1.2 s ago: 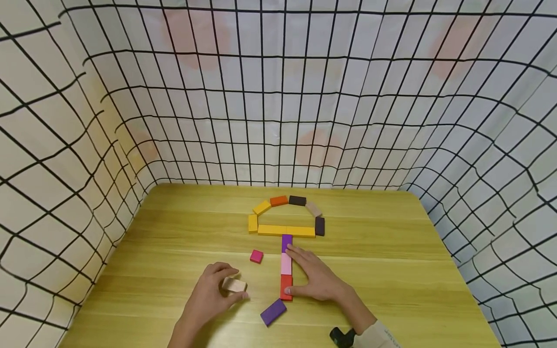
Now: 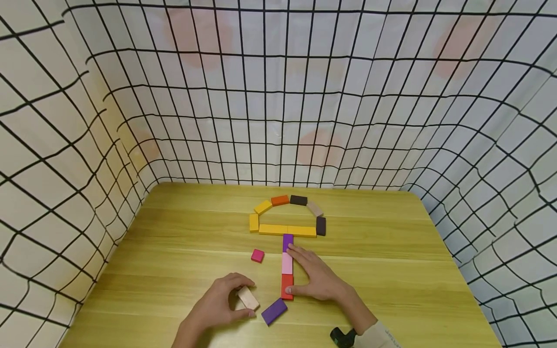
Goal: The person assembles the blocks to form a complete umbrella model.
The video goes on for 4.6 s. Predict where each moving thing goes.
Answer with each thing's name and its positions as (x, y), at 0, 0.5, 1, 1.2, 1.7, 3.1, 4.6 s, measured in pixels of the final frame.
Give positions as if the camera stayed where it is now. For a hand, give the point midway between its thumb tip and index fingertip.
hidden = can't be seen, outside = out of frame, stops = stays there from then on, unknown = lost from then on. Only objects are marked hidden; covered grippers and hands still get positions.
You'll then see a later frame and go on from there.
left hand: (259, 298) (264, 304) (266, 304) (266, 304) (266, 307) (262, 275) (262, 257)

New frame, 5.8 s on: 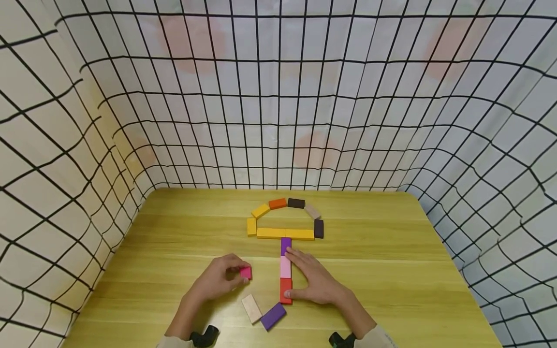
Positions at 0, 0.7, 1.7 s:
small magenta square block: (246, 273) (245, 283) (248, 287)
left hand: (252, 272) (251, 281) (254, 285)

